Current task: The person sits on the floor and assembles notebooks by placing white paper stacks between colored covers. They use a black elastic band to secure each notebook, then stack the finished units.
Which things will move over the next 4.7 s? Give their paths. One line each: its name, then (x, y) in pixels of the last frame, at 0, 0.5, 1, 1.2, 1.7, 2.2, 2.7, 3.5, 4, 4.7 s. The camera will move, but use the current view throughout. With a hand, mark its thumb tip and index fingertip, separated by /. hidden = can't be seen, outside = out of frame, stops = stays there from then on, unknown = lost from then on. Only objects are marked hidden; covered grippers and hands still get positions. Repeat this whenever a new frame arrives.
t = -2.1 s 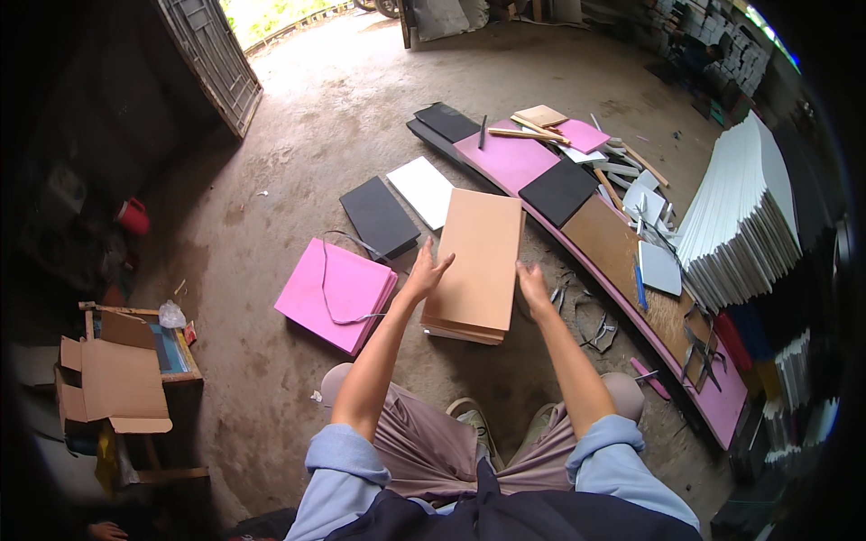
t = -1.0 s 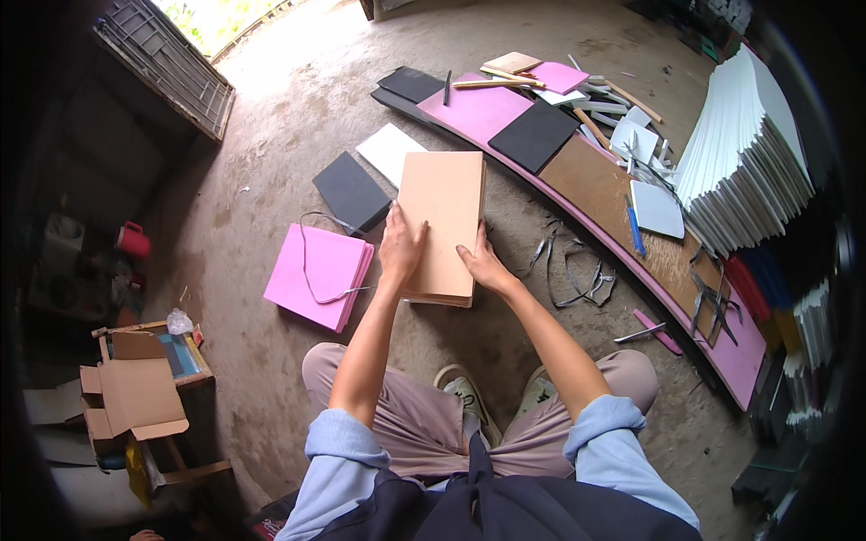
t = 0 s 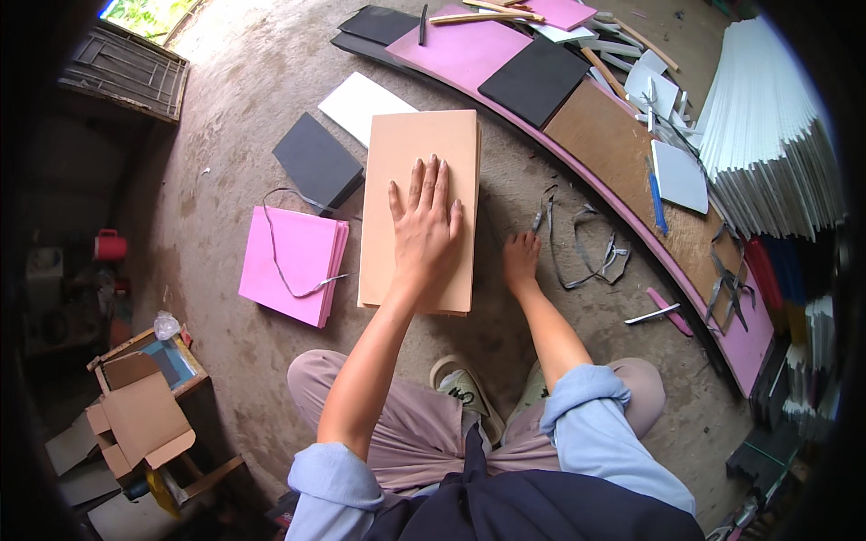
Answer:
stack of tan and white sheets: (419, 212) (404, 223) (401, 225) (398, 217) (406, 206) (411, 211) (413, 224) stops
long dark gray strap: (269, 227) (508, 183) (379, 230) (384, 219) (342, 213) (415, 194) (413, 179) (420, 160) (478, 132) (418, 161)
left hand: (455, 204)/(441, 165) (402, 187)/(394, 162) (321, 233)/(325, 225) (367, 231)/(361, 230) (370, 200)/(370, 212) (369, 192)/(374, 205) (389, 189)/(394, 183) (386, 185)/(391, 184) (380, 174)/(386, 175) (382, 182)/(386, 186)
right hand: (512, 253)/(513, 240) (526, 172)/(541, 173) (406, 182)/(415, 181) (406, 185)/(416, 185) (404, 190)/(413, 191) (398, 186)/(408, 185) (427, 172)/(413, 170) (438, 195)/(440, 186) (633, 116)/(636, 131) (405, 202)/(420, 166)

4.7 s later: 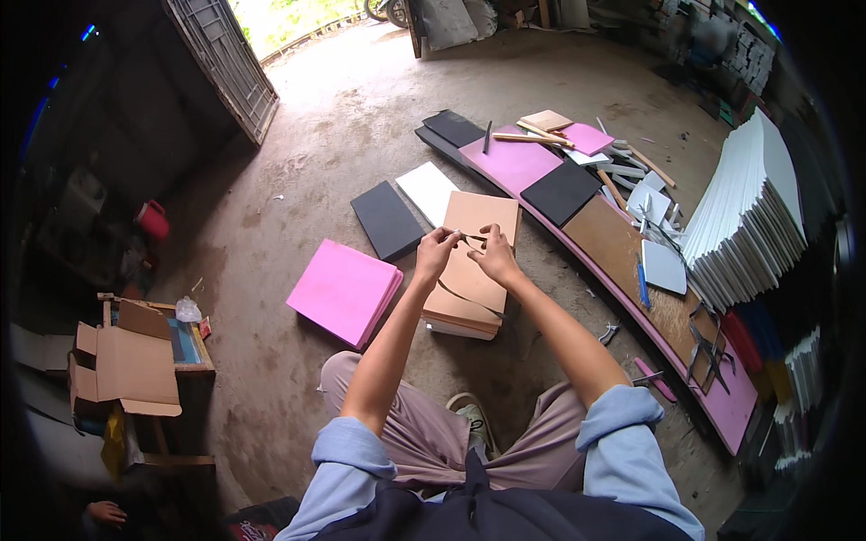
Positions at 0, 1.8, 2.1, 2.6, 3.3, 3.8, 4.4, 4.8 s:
stack of tan and white sheets: (472, 264) (472, 264) (472, 264) (480, 264) (490, 275) (500, 273) (496, 273) (489, 281)
long dark gray strap: (468, 239) (480, 255) (478, 259) (479, 244) (470, 269) (487, 247) (495, 256) (500, 255)
left hand: (459, 232)/(458, 238) (471, 249)/(462, 253) (468, 256)/(459, 258) (470, 227)/(468, 240) (461, 265)/(456, 267) (474, 231)/(479, 245) (473, 240)/(469, 249) (480, 235)/(479, 245)
right hand: (467, 252)/(482, 230) (490, 262)/(498, 267) (489, 272)/(497, 282) (487, 251)/(494, 263) (484, 278)/(498, 292) (494, 259)/(501, 276) (516, 235)/(533, 214) (515, 255)/(540, 222)

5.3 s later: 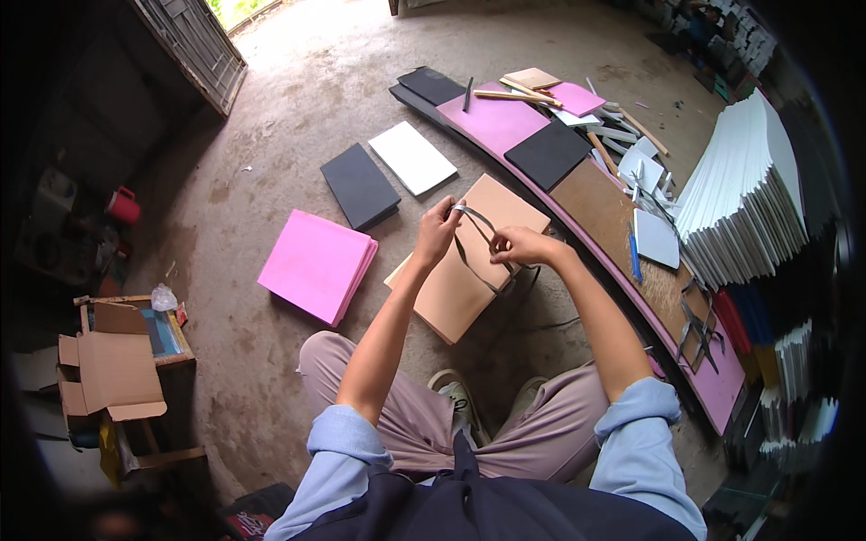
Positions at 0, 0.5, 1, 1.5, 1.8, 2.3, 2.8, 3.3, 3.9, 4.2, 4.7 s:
stack of tan and white sheets: (468, 257) (468, 257) (470, 255) (466, 249) (467, 249) (472, 249) (474, 249) (495, 243) (493, 236) (478, 244) (479, 248)
long dark gray strap: (478, 220) (465, 231) (475, 226) (481, 210) (459, 231) (476, 250) (481, 253) (503, 245) (500, 251) (484, 261) (480, 240)
left hand: (458, 205)/(454, 216) (427, 209)/(425, 212) (446, 202)/(457, 222) (450, 204)/(449, 223) (410, 216)/(402, 220) (410, 230)/(407, 228) (463, 230)/(444, 227) (485, 224)/(467, 214) (452, 252)/(433, 227) (447, 263)/(420, 241) (436, 233)/(428, 222)
right hand: (490, 257)/(495, 248) (499, 249)/(507, 261) (496, 243)/(494, 249) (500, 225)/(503, 239) (501, 240)/(509, 249) (533, 266)/(545, 263) (505, 260)/(517, 260) (525, 257)/(537, 260) (532, 215)/(563, 185) (511, 220)/(537, 183) (517, 248)/(529, 214)

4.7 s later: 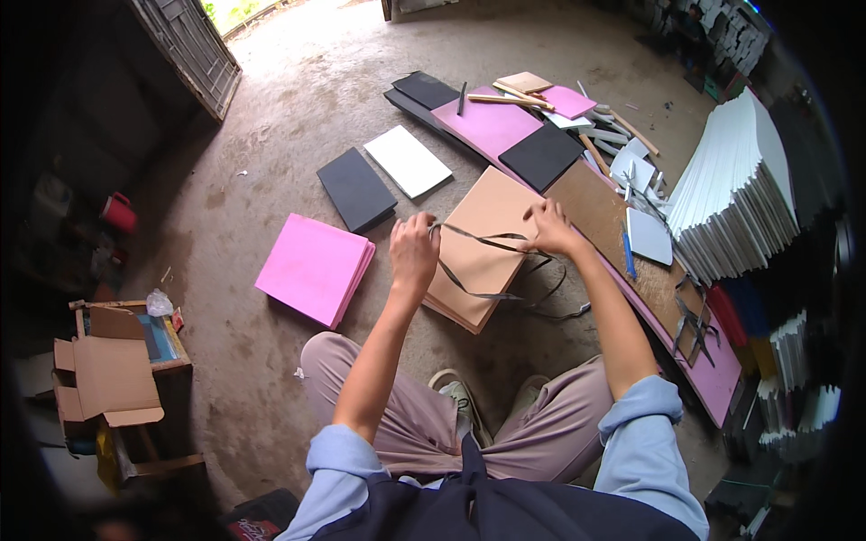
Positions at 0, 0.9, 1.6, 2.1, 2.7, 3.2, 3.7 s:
long dark gray strap: (482, 239) (490, 197) (482, 218) (485, 233) (491, 244) (492, 238) (486, 246)
left hand: (439, 232)/(431, 222) (453, 184)/(471, 193) (394, 194)/(411, 202) (463, 248)/(451, 238) (473, 262)/(470, 260) (476, 254)/(472, 253) (469, 267)/(463, 267)
right hand: (518, 247)/(529, 215) (565, 198)/(557, 182) (576, 157)/(567, 162) (519, 239)/(514, 227) (518, 228)/(514, 226) (517, 212)/(517, 204) (513, 218)/(512, 206)

